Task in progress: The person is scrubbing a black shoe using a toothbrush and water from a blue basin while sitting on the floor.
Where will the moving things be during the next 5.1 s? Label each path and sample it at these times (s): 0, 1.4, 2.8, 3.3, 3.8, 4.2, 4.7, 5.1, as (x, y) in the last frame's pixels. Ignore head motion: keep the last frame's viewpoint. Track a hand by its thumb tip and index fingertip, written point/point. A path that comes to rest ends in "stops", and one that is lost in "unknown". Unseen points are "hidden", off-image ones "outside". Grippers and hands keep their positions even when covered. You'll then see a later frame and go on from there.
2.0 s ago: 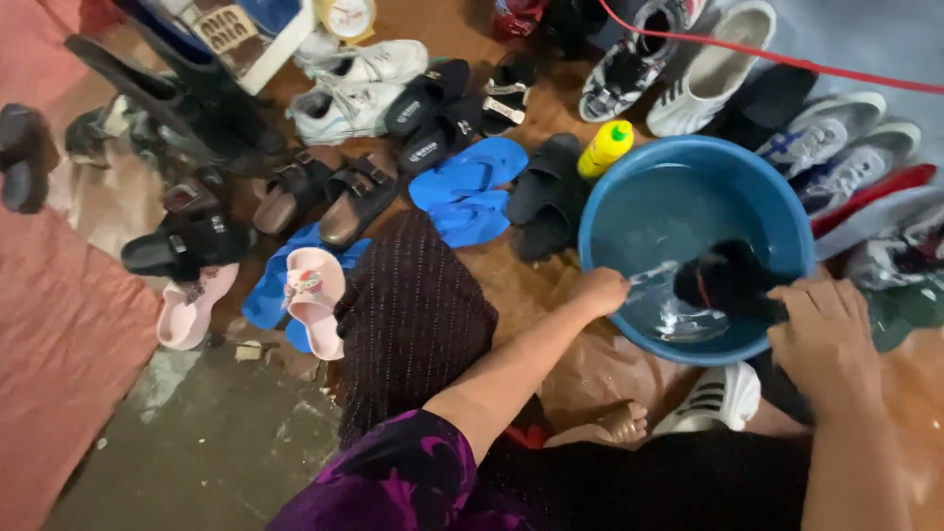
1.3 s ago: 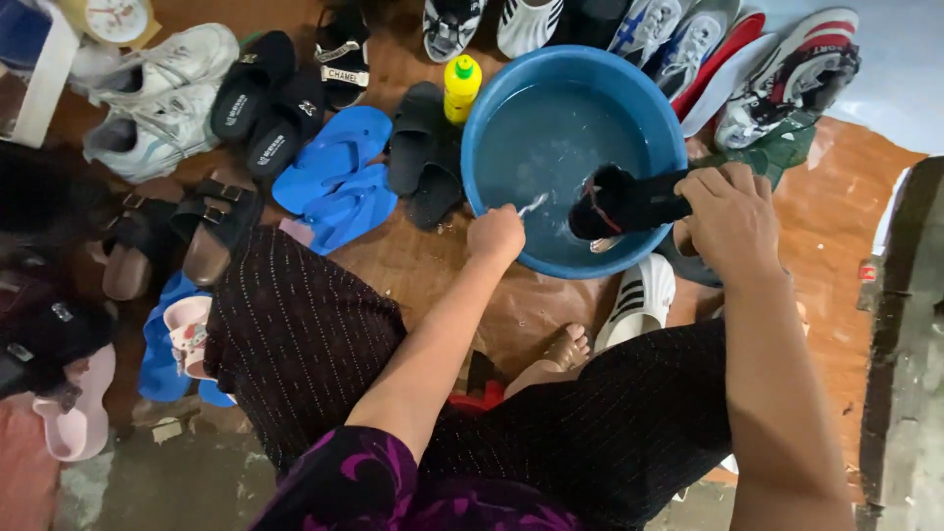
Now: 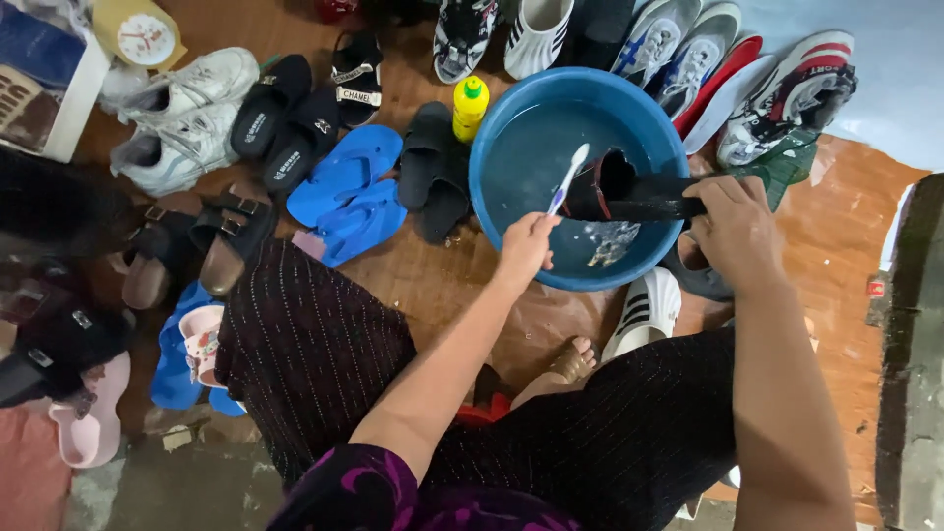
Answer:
black slide sandal with red-trimmed strap: (634, 193) (650, 205) (658, 185) (647, 191) (637, 185) (649, 169) stops
white and purple toothbrush: (562, 189) (543, 241) (608, 203) (586, 222) (588, 223) (567, 227) stops
left hand: (549, 222)/(558, 226) (540, 251)/(537, 260) (584, 231)/(592, 240) (575, 247)/(579, 260) (572, 248)/(574, 266) (567, 250)/(568, 270) (561, 250)/(568, 263) (568, 249)/(576, 258)
right hand: (702, 219)/(688, 195) (691, 213)/(708, 164) (705, 182)/(715, 164) (701, 189)/(713, 173) (698, 178)/(712, 161) (712, 167)/(715, 161) (713, 165)/(714, 163) (701, 187)/(699, 176)

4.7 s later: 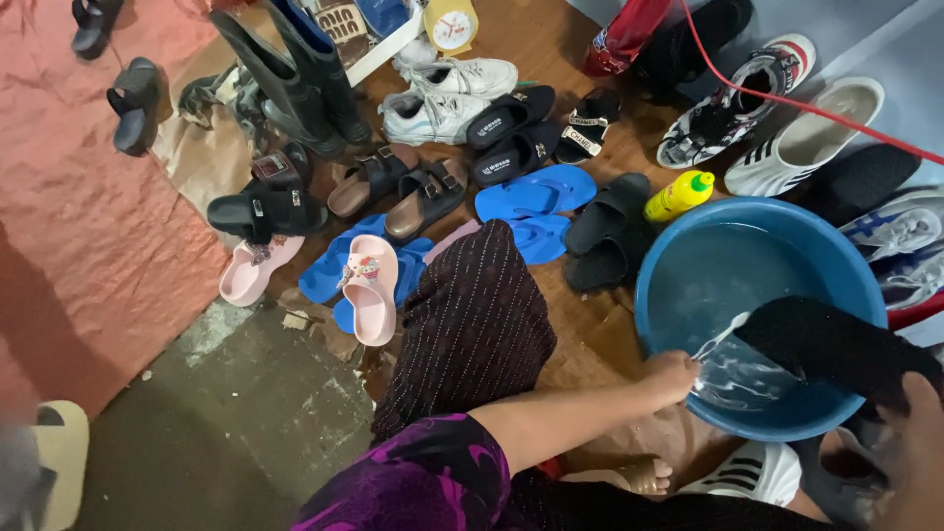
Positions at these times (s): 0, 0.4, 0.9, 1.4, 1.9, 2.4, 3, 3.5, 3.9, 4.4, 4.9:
black slide sandal with red-trimmed strap: (838, 350) (836, 347) (830, 351) (825, 357) (825, 353) (819, 349) (823, 362) (847, 374) (830, 375) (827, 350) (833, 352)
white and purple toothbrush: (710, 344) (715, 346) (678, 340) (677, 332) (768, 371) (779, 362) (712, 332) (676, 352) (682, 333) (800, 384) (767, 378)
left hand: (699, 365)/(697, 381) (703, 368)/(706, 382) (671, 352)/(674, 356) (682, 345)/(686, 355) (733, 385)/(729, 395) (741, 377)/(744, 390) (696, 352)/(697, 364) (669, 358)/(669, 367) (688, 346)/(683, 353) (758, 400)/(761, 401) (731, 395)/(738, 406)
right hand: (924, 377)/(924, 376) (900, 390)/(902, 379) (918, 379)/(928, 378) (911, 377)/(927, 379) (912, 389)/outside (901, 386)/(940, 372) (898, 382)/(937, 370) (914, 394)/outside (900, 390)/outside (906, 389)/(941, 383) (926, 392)/outside

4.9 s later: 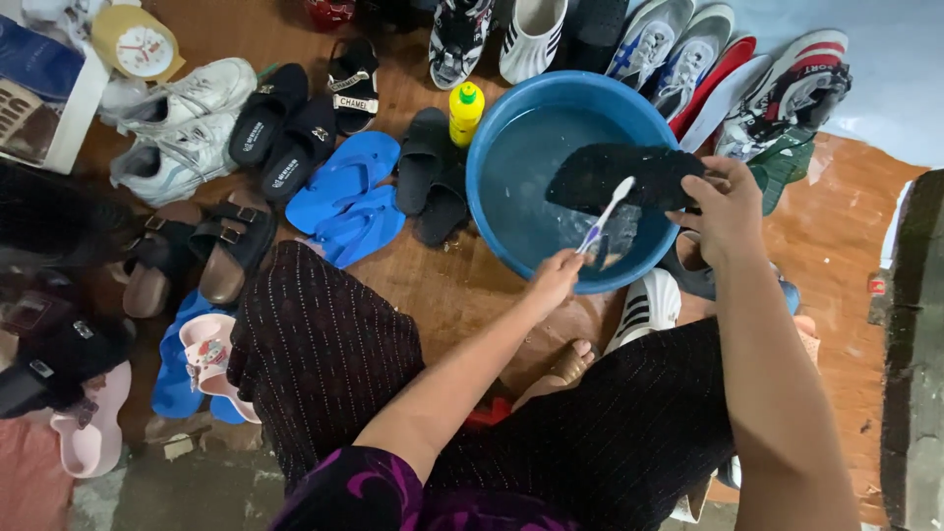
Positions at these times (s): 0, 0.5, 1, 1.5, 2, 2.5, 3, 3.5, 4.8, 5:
black slide sandal with red-trimmed strap: (625, 178) (638, 179) (651, 182) (630, 182) (626, 186) (618, 198) (570, 215) (589, 246) (522, 233) (509, 243)
white and purple toothbrush: (599, 226) (603, 234) (583, 227) (552, 214) (535, 220) (540, 214) (579, 171) (612, 169) (578, 161) (572, 163)
left hand: (581, 256)/(592, 261) (579, 261)/(585, 264) (570, 255)/(581, 259) (547, 242)/(558, 245) (532, 242)/(545, 248) (559, 232)/(565, 237) (591, 187)/(588, 211) (628, 206)/(604, 235) (555, 198)/(529, 205) (541, 196)/(516, 205)
right hand: (692, 174)/(712, 159) (697, 175)/(719, 160) (712, 181)/(730, 162) (686, 183)/(697, 162) (680, 190)/(689, 161) (672, 197)/(662, 192) (594, 193)/(613, 203) (622, 218)/(631, 221) (577, 198)/(563, 199) (569, 201)/(558, 202)

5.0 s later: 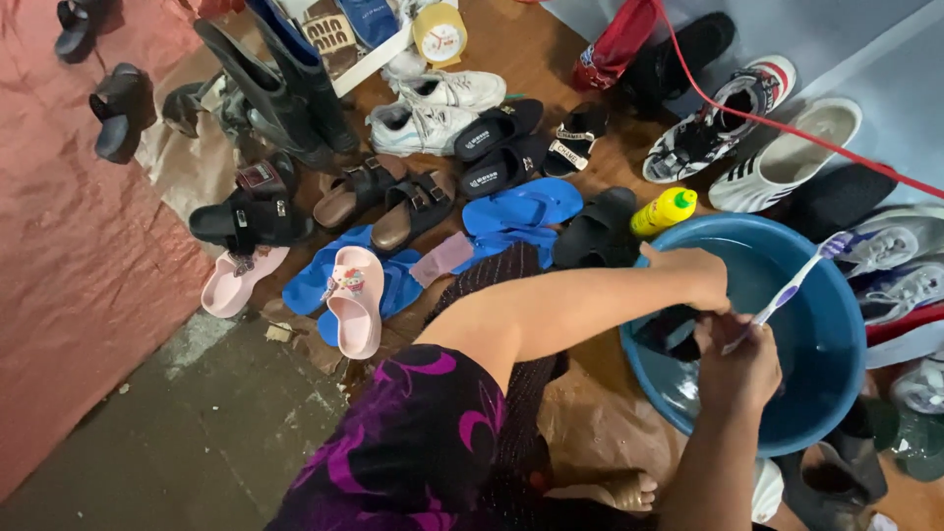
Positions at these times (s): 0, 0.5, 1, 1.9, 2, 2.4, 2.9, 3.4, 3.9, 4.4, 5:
black slide sandal with red-trimmed strap: (676, 329) (665, 288) (647, 264) (617, 224) (625, 226) (674, 251) (687, 276) (696, 287) (689, 287) (689, 284) (690, 271)
white and purple toothbrush: (783, 295) (719, 353) (679, 317) (601, 248) (598, 249) (647, 279) (712, 365) (703, 302) (714, 333) (688, 363) (651, 293)
left hand: (736, 307)/(702, 301) (684, 261)/(670, 255) (644, 207)/(624, 197) (611, 206)/(594, 204) (614, 213)/(594, 207) (665, 239)/(641, 223) (677, 265)/(664, 229) (683, 273)/(679, 252) (665, 271)/(676, 255) (659, 265)/(664, 248) (675, 264)/(646, 246)
right hand: (757, 327)/(747, 321) (713, 375)/(715, 392) (596, 322)/(603, 319) (590, 286)/(594, 290) (590, 288)/(595, 287) (630, 319)/(639, 315) (711, 385)/(711, 394) (703, 348)/(699, 340) (710, 362)/(707, 359) (697, 383)/(689, 387) (632, 326)/(625, 322)

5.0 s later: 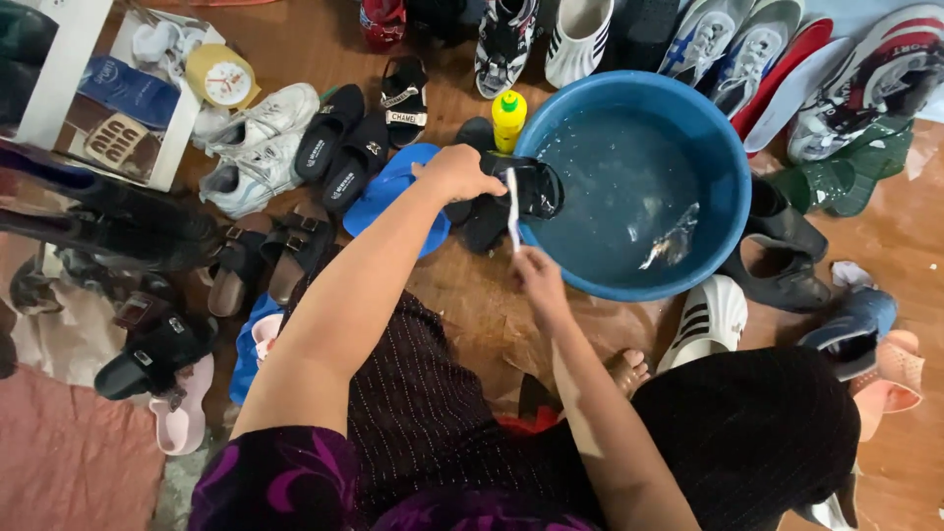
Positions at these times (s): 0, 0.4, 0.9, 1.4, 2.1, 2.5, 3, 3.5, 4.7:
white and purple toothbrush: (513, 218) (507, 217) (515, 212) (512, 213) (504, 236) (622, 237) (611, 215) (619, 206) (619, 213)
left hand: (501, 188)/(472, 185) (495, 191)/(470, 191) (489, 195)/(471, 191) (486, 198)/(470, 199) (483, 200)/(464, 182) (482, 193)/(458, 168) (467, 166)/(455, 148) (464, 165)/(460, 143) (481, 162)/(455, 152)
right hand: (516, 258)/(508, 258) (503, 253)/(497, 254) (511, 253)/(503, 252) (506, 252)/(504, 249) (505, 276)/(499, 276) (634, 259)/(635, 260) (628, 232)/(629, 225) (636, 227)/(637, 218) (642, 240)/(644, 238)

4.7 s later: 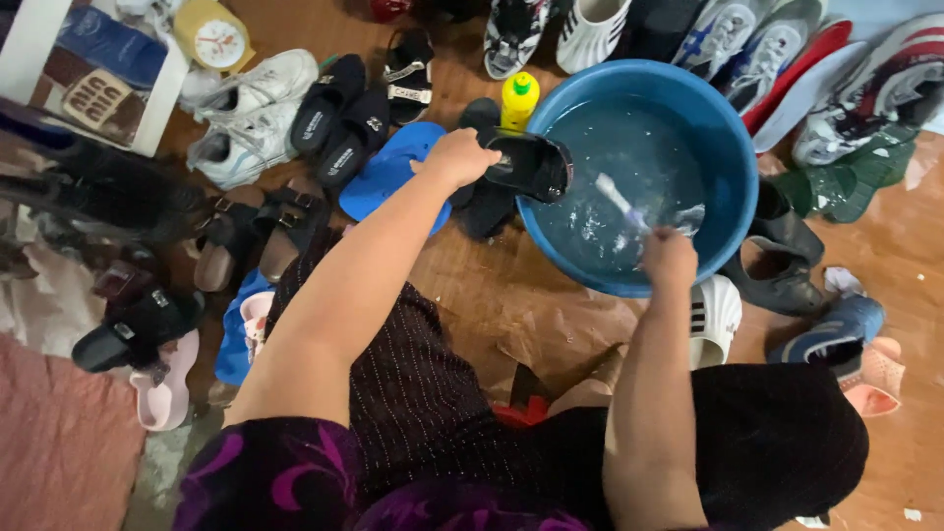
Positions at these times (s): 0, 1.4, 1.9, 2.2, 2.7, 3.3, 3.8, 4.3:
black slide sandal with red-trimmed strap: (522, 162) (529, 173) (536, 178) (540, 178) (540, 191) (539, 187) (538, 184) (525, 175)
white and purple toothbrush: (630, 211) (515, 203) (548, 201) (521, 219) (545, 226) (528, 226) (523, 225) (567, 192)
left hand: (497, 150)/(470, 136) (511, 166)/(478, 151) (519, 184)/(492, 157) (519, 179)/(490, 153) (512, 217)/(495, 195) (508, 218)/(490, 196) (504, 216)/(484, 196) (496, 184)/(476, 166)
right hand: (651, 240)/(653, 237) (516, 244)/(508, 240) (543, 236)/(533, 232) (513, 250)/(508, 249) (552, 219)/(542, 219) (522, 243)/(514, 243) (516, 246)/(508, 247) (554, 229)/(547, 232)

